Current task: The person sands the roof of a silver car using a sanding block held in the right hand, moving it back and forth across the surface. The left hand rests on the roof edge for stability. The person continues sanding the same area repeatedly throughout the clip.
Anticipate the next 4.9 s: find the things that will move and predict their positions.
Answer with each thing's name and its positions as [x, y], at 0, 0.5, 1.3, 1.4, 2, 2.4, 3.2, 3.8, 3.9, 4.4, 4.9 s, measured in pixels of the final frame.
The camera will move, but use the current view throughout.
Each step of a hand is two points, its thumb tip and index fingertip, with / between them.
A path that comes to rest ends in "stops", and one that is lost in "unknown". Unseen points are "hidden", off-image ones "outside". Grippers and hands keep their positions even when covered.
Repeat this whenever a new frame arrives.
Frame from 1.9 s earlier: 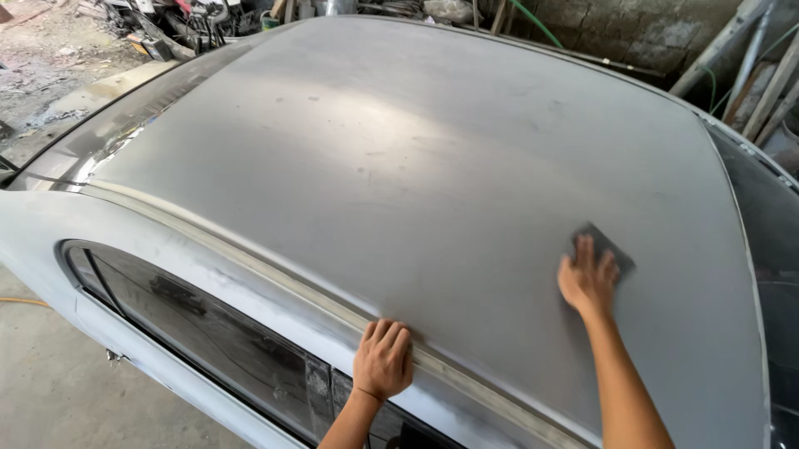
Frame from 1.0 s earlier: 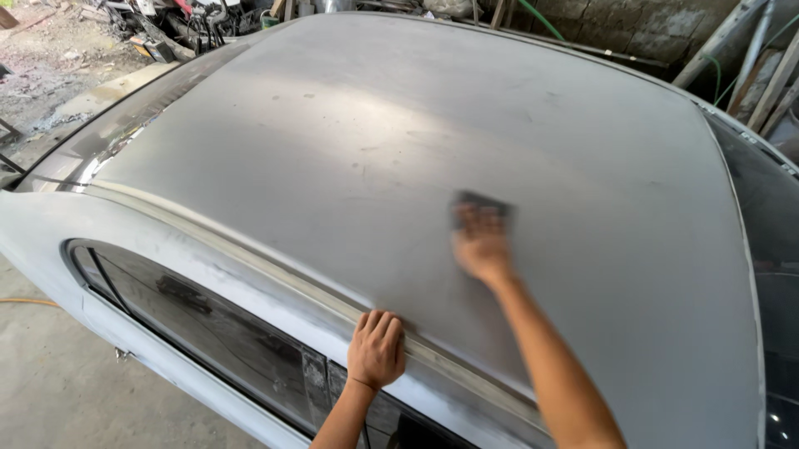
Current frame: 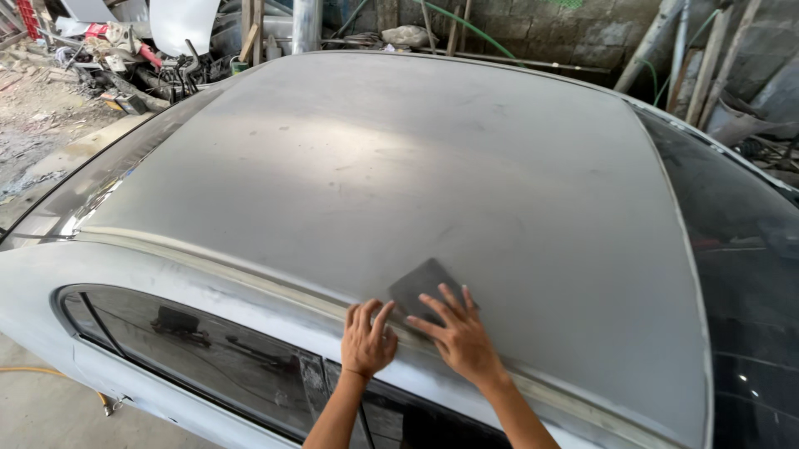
dark gray sandpaper sheet: [428, 294] [441, 322] [469, 301] [406, 256] [368, 284] [341, 245] [483, 272] [409, 218] [365, 225] [391, 215] [383, 216]
left hand: [388, 325]/[389, 298] [441, 352]/[462, 318] [482, 337]/[501, 307] [432, 282]/[445, 259] [393, 302]/[399, 275] [384, 253]/[386, 226] [508, 293]/[518, 269] [438, 228]/[434, 206] [398, 226]/[394, 202] [423, 216]/[419, 192] [412, 213]/[407, 193]
right hand: [434, 333]/[409, 316] [505, 320]/[506, 294] [533, 331]/[537, 304] [541, 334]/[543, 308] [547, 347]/[546, 318] [544, 344]/[542, 314] [539, 344]/[538, 317] [537, 348]/[534, 318] [534, 349]/[534, 319] [530, 346]/[535, 315] [526, 344]/[533, 312]

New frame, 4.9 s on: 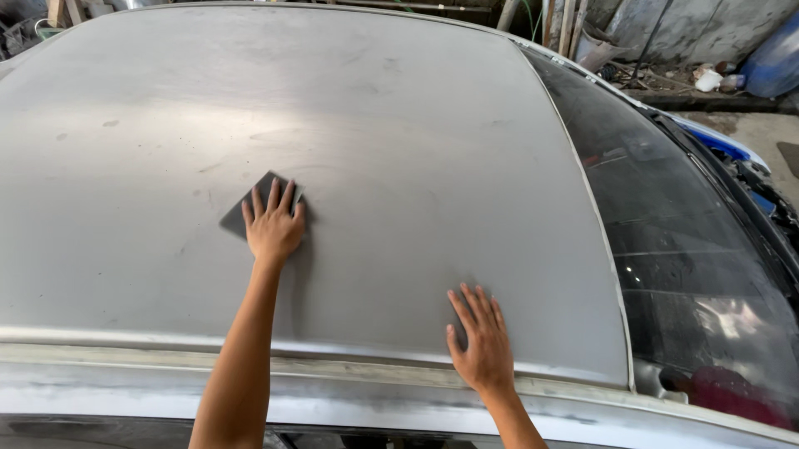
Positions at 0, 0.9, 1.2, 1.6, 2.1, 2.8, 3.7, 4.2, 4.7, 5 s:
dark gray sandpaper sheet: [263, 210] [304, 202] [404, 271] [332, 223] [330, 219] [431, 206] [409, 225] [370, 224] [332, 211] [269, 279]
left hand: [300, 200]/[289, 176] [340, 206]/[328, 178] [417, 289]/[421, 257] [366, 246]/[359, 215] [364, 235]/[358, 206] [448, 229]/[457, 202] [434, 251]/[438, 222] [401, 229]/[386, 202] [356, 232]/[344, 184] [292, 293]/[286, 252]
right hand: [452, 325]/[453, 290] [454, 316]/[448, 278] [451, 323]/[445, 284] [461, 324]/[453, 286] [471, 330]/[460, 294] [472, 335]/[460, 297] [473, 341]/[461, 303] [472, 337]/[462, 299] [470, 325]/[456, 289] [467, 321]/[456, 286]

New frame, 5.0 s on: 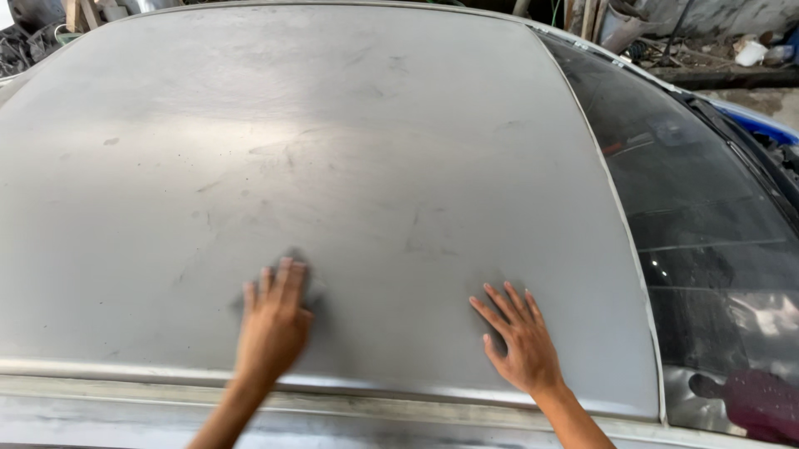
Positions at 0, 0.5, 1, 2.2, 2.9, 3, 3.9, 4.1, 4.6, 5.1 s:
dark gray sandpaper sheet: [278, 297] [338, 319] [368, 332] [359, 246] [375, 190] [295, 189] [389, 166] [303, 191] [307, 168] [325, 165]
left hand: [302, 310]/[295, 268] [372, 348]/[374, 294] [405, 372]/[413, 313] [394, 265]/[388, 225] [404, 206]/[404, 177] [337, 186]/[326, 157] [420, 169]/[414, 148] [340, 192]/[331, 161] [341, 163]/[329, 136] [361, 162]/[353, 134]
right hand: [487, 335]/[474, 299] [490, 336]/[476, 300] [494, 344]/[479, 306] [489, 337]/[492, 288] [490, 334]/[491, 286] [493, 334]/[492, 287] stops

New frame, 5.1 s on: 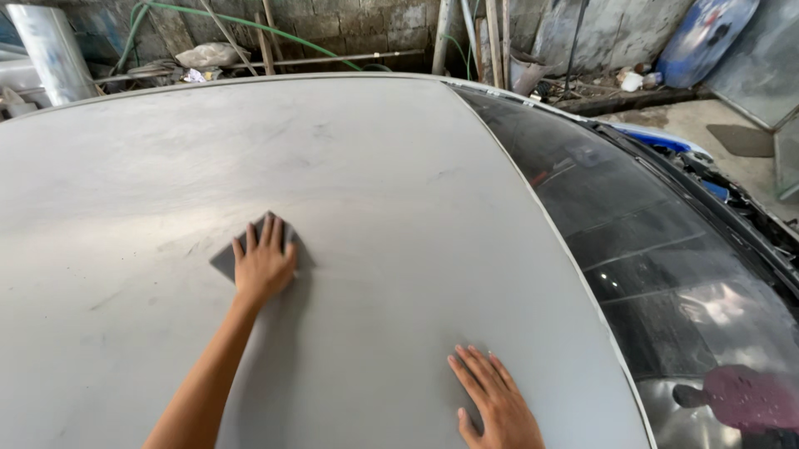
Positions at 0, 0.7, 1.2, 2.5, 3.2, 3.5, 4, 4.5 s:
dark gray sandpaper sheet: [256, 249] [408, 297] [386, 292] [221, 307] [331, 395] [184, 377] [164, 413] [241, 366]
left hand: [294, 241]/[283, 213] [437, 322]/[438, 283] [419, 317]/[412, 273] [265, 291]/[246, 257] [373, 400]/[354, 351] [232, 352]/[211, 320] [228, 390]/[197, 348] [268, 379]/[265, 335]
right hand: [463, 412]/[456, 358] [467, 413]/[458, 361] [468, 408]/[458, 358] [459, 383]/[448, 341] [450, 365]/[441, 331] [478, 390]/[474, 354] [509, 419]/[498, 383] [515, 421]/[500, 387]

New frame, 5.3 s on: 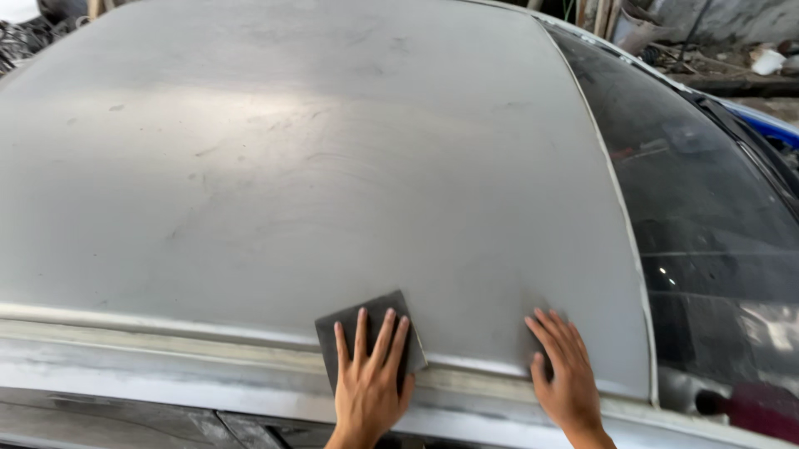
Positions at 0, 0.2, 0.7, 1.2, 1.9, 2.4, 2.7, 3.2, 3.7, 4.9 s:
dark gray sandpaper sheet: [368, 340] [370, 345] [375, 267] [401, 260] [287, 263] [271, 233] [421, 221] [405, 222] [461, 215] [472, 253]
left hand: [409, 372]/[403, 317] [405, 374]/[401, 320] [416, 291]/[414, 248] [418, 281]/[430, 249] [335, 262]/[320, 224] [316, 229]/[302, 199] [451, 243]/[453, 213] [428, 241]/[435, 211] [487, 242]/[493, 214] [498, 287]/[509, 251]
right hand: [538, 354]/[530, 320] [542, 355]/[533, 320] [538, 340]/[529, 309] [537, 340]/[528, 307] [538, 347]/[529, 313] [539, 353]/[529, 318] [540, 354]/[529, 320] [539, 359]/[529, 323] [543, 360]/[530, 325] [522, 333]/[517, 310]

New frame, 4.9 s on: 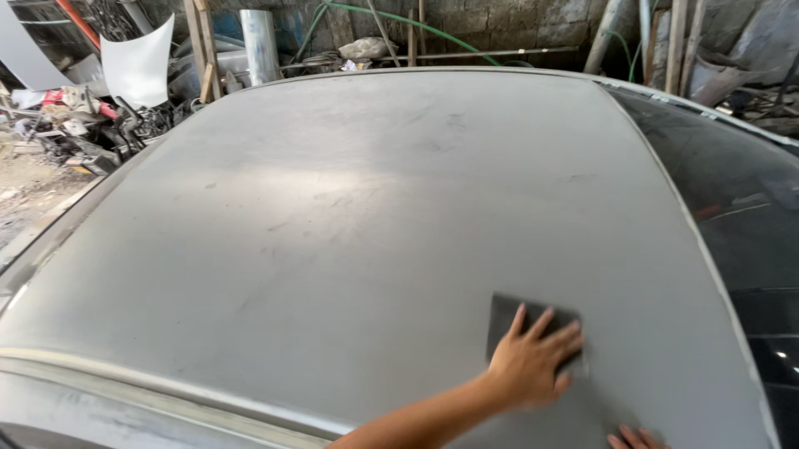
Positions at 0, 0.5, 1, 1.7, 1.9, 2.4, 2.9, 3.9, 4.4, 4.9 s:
dark gray sandpaper sheet: [536, 334] [554, 325] [401, 304] [511, 264] [357, 230] [339, 233] [363, 378] [541, 372] [555, 361] [543, 310]
left hand: [568, 378]/[580, 335] [588, 358]/[588, 320] [440, 322]/[430, 282] [536, 298]/[543, 262] [400, 214]/[387, 194] [373, 217]/[355, 198] [396, 402]/[400, 346] [570, 420]/[584, 366] [591, 411]/[603, 374] [560, 347]/[572, 313]

